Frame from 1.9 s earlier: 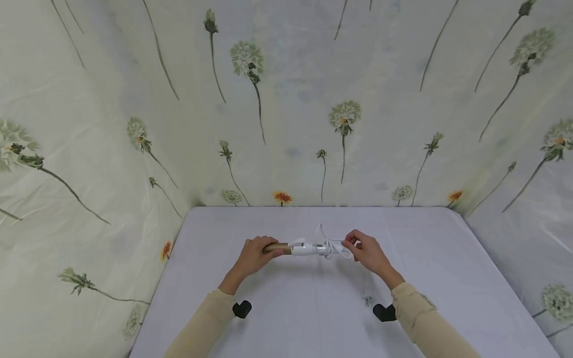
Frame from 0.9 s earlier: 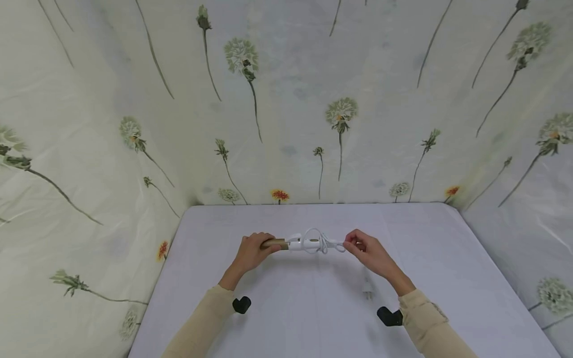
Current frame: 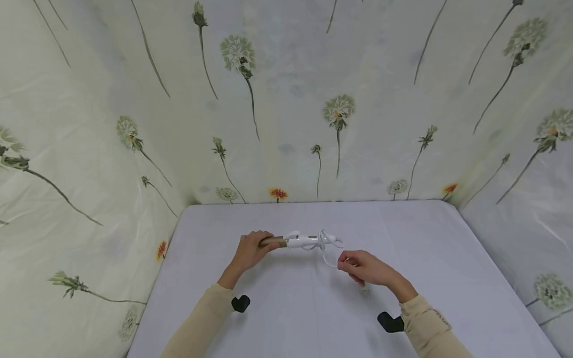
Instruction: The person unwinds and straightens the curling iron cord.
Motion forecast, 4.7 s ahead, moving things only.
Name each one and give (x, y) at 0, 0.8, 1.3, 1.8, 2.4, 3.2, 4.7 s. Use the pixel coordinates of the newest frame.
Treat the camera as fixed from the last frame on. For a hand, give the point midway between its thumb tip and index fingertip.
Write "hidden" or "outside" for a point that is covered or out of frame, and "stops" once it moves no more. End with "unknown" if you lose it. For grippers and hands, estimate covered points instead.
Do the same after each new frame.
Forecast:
right hand: (347, 265) (340, 270) (342, 262) (344, 251) (348, 237) (350, 219) (340, 261)

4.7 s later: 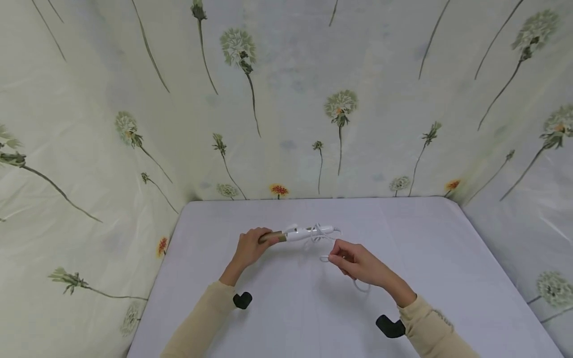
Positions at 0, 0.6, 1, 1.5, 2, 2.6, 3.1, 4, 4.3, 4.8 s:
right hand: (341, 259) (335, 274) (338, 276) (331, 251) (327, 255) (331, 246) (339, 233) (345, 219) stops

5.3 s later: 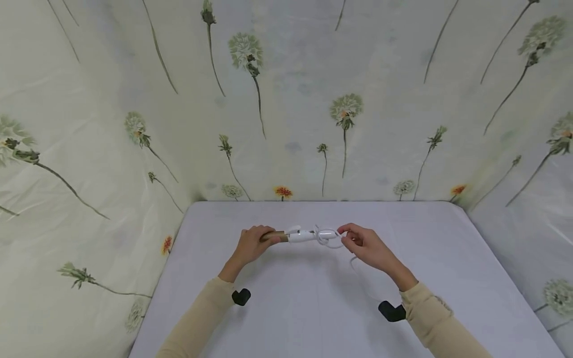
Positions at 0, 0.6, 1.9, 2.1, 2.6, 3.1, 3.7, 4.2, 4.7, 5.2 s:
white and gold curling iron with cord: (298, 236) (298, 235) (295, 233) (296, 236) (298, 247) (299, 247) (301, 237) (299, 232) (298, 227) (297, 225)
right hand: (347, 235) (341, 256) (344, 251) (346, 245) (350, 225) (351, 220) (348, 244) (348, 265) (344, 276) (340, 278)

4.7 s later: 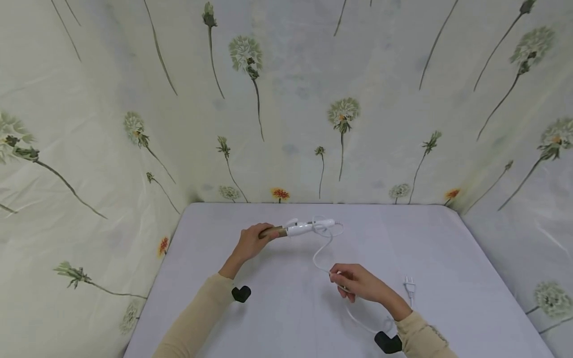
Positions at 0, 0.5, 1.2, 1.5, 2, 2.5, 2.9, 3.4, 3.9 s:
white and gold curling iron with cord: (295, 229) (294, 226) (294, 228) (295, 232) (296, 244) (298, 252) (297, 246) (296, 234) (296, 228)
left hand: (289, 229) (287, 227) (287, 227) (289, 231) (290, 240) (291, 245) (289, 241) (288, 231) (289, 226)
right hand: (341, 277) (337, 279) (337, 268) (339, 255) (347, 233) (349, 221) (344, 230) (331, 266) (326, 293)

